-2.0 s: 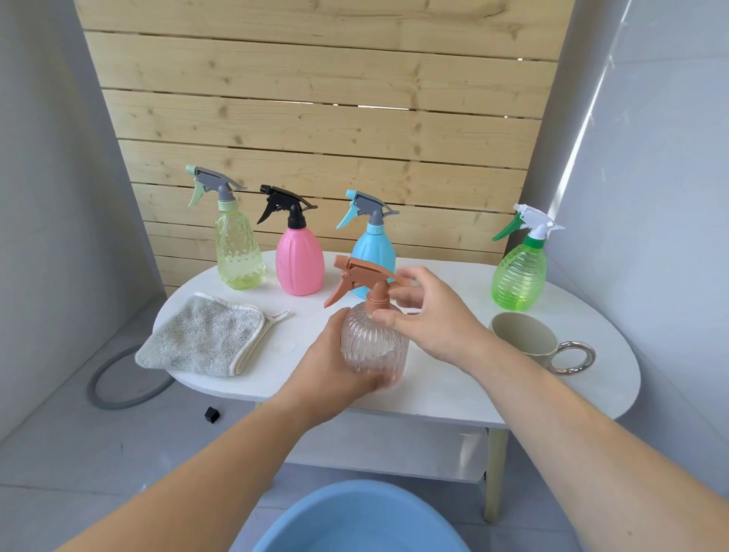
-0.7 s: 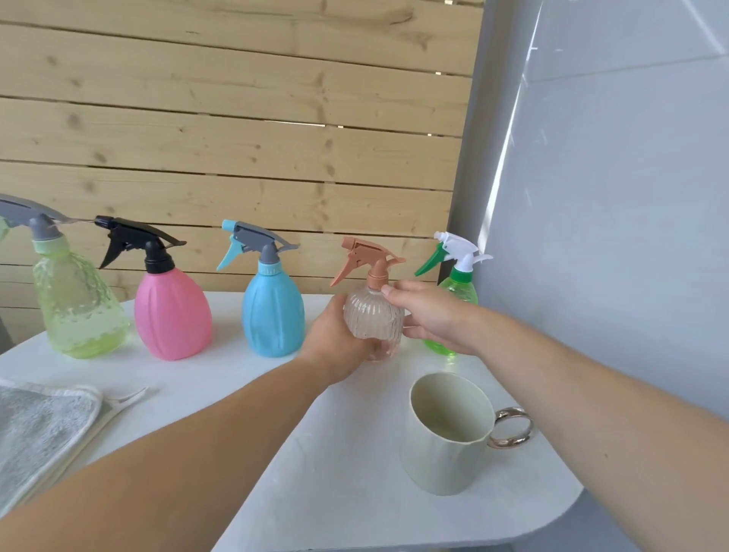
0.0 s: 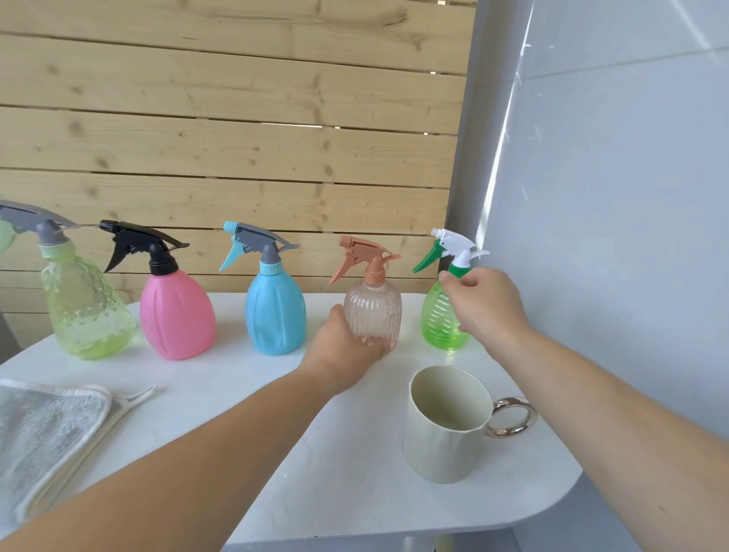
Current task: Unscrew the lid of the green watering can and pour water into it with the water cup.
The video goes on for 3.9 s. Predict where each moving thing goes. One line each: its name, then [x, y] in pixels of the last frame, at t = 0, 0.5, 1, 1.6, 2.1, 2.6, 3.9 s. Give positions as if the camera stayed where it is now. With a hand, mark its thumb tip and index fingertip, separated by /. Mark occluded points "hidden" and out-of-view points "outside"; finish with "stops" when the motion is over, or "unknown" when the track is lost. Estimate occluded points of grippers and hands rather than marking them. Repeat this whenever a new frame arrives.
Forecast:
green ribbed bottle: [444, 315] [449, 313] [380, 312] outside outside outside outside
white and green spray nozzle: [454, 250] [454, 251] [416, 187] [223, 447] [243, 430] [268, 453] [337, 357]
left hand: [396, 342]/[355, 321] [398, 336]/[382, 340] [437, 379]/[367, 276] outside outside outside outside
right hand: [444, 272]/[460, 305] [442, 266]/[452, 260] [374, 228]/[381, 255] [180, 528]/[200, 506] [222, 496]/[228, 475] [255, 495]/[262, 496] [316, 398]/[320, 359]

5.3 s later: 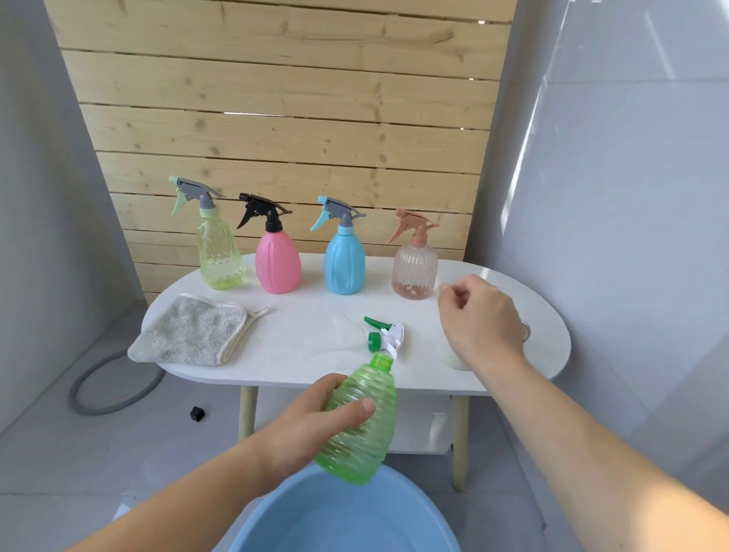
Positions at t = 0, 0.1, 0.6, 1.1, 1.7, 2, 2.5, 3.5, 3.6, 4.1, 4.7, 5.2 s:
green ribbed bottle: [361, 421] [371, 422] [392, 428] [336, 478] outside outside outside outside outside outside stops
cream mug with metal ring handle: [451, 347] [451, 347] [481, 337] [422, 450] [363, 543] outside outside [318, 512] [320, 503] [318, 491] [314, 489] [318, 480]
left hand: [372, 406]/[369, 393] [383, 407]/[380, 394] [407, 418]/[399, 397] [351, 487]/[350, 438] outside outside outside outside outside/[286, 545] outside/[308, 516] outside/[306, 510] outside/[311, 509]
right hand: [453, 285]/[451, 299] [493, 286]/[487, 293] [511, 334]/[512, 347] [466, 428]/[475, 450] [383, 544]/outside outside outside [358, 508]/[356, 526] [366, 495]/[365, 512] [388, 461]/[389, 480] [386, 461]/[378, 473] [391, 460]/[382, 465]

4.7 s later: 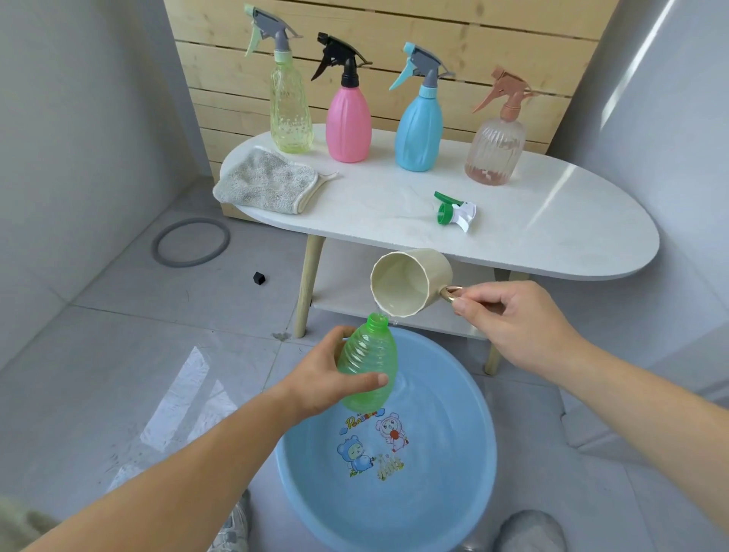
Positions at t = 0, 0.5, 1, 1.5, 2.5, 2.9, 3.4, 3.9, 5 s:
green ribbed bottle: [368, 365] [370, 368] [369, 368] [368, 369] [348, 399] [346, 428] [342, 436] [346, 437] [349, 417]
cream mug with metal ring handle: [410, 282] [412, 279] [410, 272] [407, 268] [392, 319] [388, 365] [378, 382] [375, 384] [380, 352]
left hand: [383, 380]/[367, 342] [387, 384]/[371, 342] [384, 384]/[369, 344] [386, 384]/[369, 344] [366, 413]/[349, 375] [361, 445]/[346, 407] [357, 452]/[342, 418] [361, 453]/[345, 418] [365, 434]/[349, 395]
right hand: [455, 303]/[447, 310] [458, 304]/[449, 307] [458, 304]/[450, 302] [455, 305]/[451, 305] [426, 348]/[424, 355] [409, 388]/[419, 400] [401, 407]/[407, 412] [395, 420]/[401, 414] [409, 363]/[409, 376]

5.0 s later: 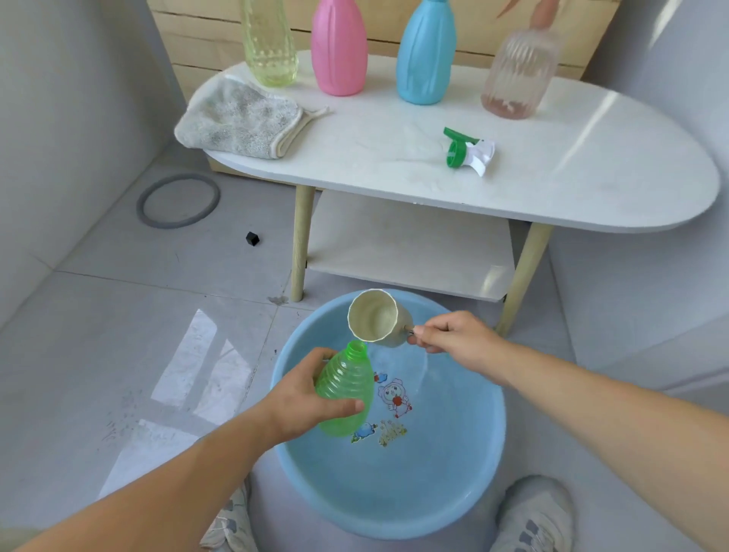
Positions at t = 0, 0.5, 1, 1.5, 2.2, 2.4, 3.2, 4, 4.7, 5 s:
green ribbed bottle: [344, 389] [370, 353] [372, 346] [373, 347] [374, 347] [374, 347] [355, 384] [346, 398] stops
cream mug with metal ring handle: [379, 318] [410, 262] [420, 250] [419, 245] [416, 238] [415, 235] [408, 308] [376, 352] [376, 357] [371, 358]
left hand: [361, 409]/[345, 365] [388, 376]/[371, 322] [390, 366]/[372, 315] [391, 366]/[374, 317] [393, 368]/[374, 317] [395, 367]/[373, 316] [374, 403]/[357, 355] [362, 415]/[344, 378] stops
right hand: [412, 330]/[412, 344] [465, 281]/[471, 311] [474, 279]/[469, 293] [475, 279]/[471, 289] [471, 283]/[474, 294] [473, 282]/[472, 292] [438, 329]/[455, 348] [399, 378]/[414, 382] [399, 382]/[409, 378] [391, 382]/[404, 392]

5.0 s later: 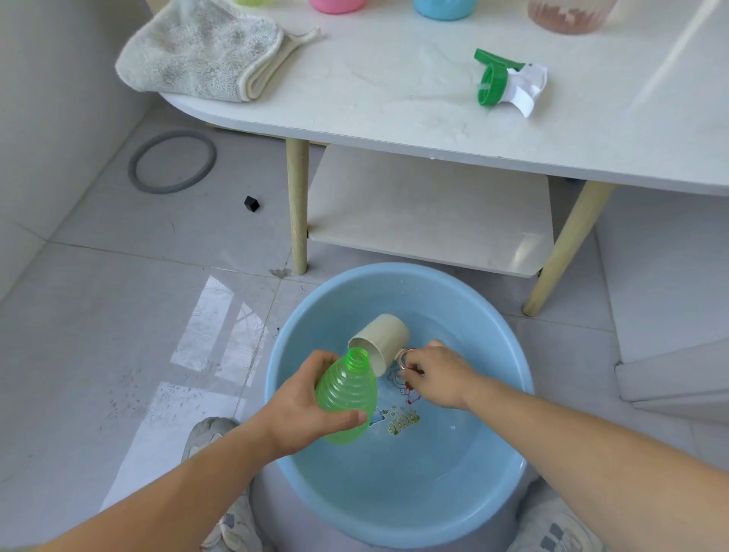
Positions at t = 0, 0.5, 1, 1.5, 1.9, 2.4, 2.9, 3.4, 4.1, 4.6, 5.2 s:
green ribbed bottle: [346, 395] [352, 383] [372, 343] [375, 342] [372, 340] [369, 341] [372, 343] [371, 344] [360, 393] stops
cream mug with metal ring handle: [380, 343] [385, 301] [429, 223] [429, 219] [426, 216] [424, 212] [421, 206] [402, 220] [394, 325] [391, 332] [390, 336]
left hand: [365, 417]/[346, 370] [370, 408]/[358, 353] [400, 375]/[378, 302] [405, 371]/[382, 301] [402, 371]/[379, 299] [400, 371]/[376, 303] [401, 373]/[376, 303] [400, 373]/[378, 304] [380, 421]/[366, 364] [375, 419]/[363, 369] [373, 418]/[360, 367]
right hand: [402, 369]/[417, 381] [426, 316]/[435, 339] [503, 262]/[523, 313] [512, 271]/[535, 313] [502, 276]/[512, 306] [497, 278]/[521, 304] [502, 278]/[518, 295] [490, 284]/[508, 289] [416, 363]/[430, 361] [419, 373]/[414, 352] [411, 379]/[418, 365]

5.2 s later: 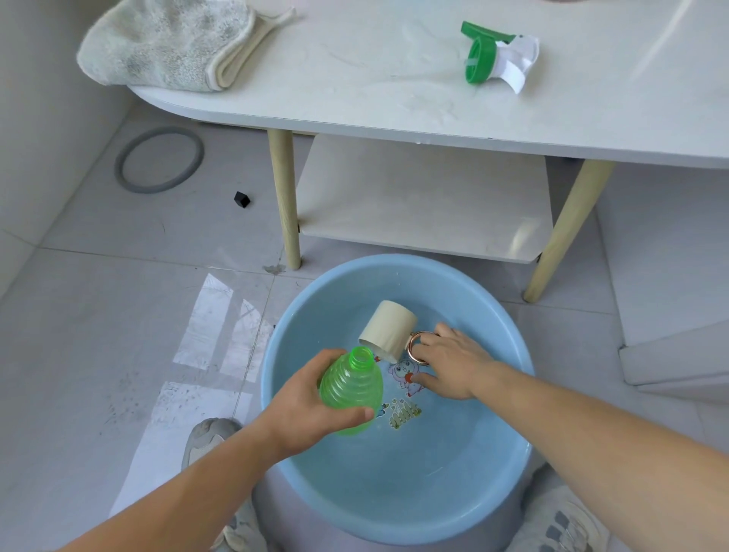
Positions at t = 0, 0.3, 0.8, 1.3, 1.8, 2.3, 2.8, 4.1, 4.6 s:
green ribbed bottle: [351, 390] [346, 389] [351, 366] [358, 350] [355, 345] [356, 346] [355, 348] [349, 381] [352, 383]
cream mug with metal ring handle: [387, 330] [376, 336] [385, 268] [402, 234] [407, 227] [406, 217] [394, 210] [390, 316] [385, 323]
left hand: [370, 415]/[356, 363] [369, 414]/[353, 359] [379, 393]/[359, 329] [389, 387]/[368, 304] [388, 380]/[364, 298] [386, 378]/[364, 302] [386, 379]/[365, 306] [372, 405]/[357, 350] [372, 407]/[360, 357]
right hand: [409, 373]/[417, 357] [397, 341]/[415, 358] [440, 279]/[439, 305] [487, 265]/[501, 306] [490, 274]/[509, 308] [487, 274]/[522, 303] [485, 279]/[508, 291] [409, 343]/[415, 347] [413, 358]/[415, 349]

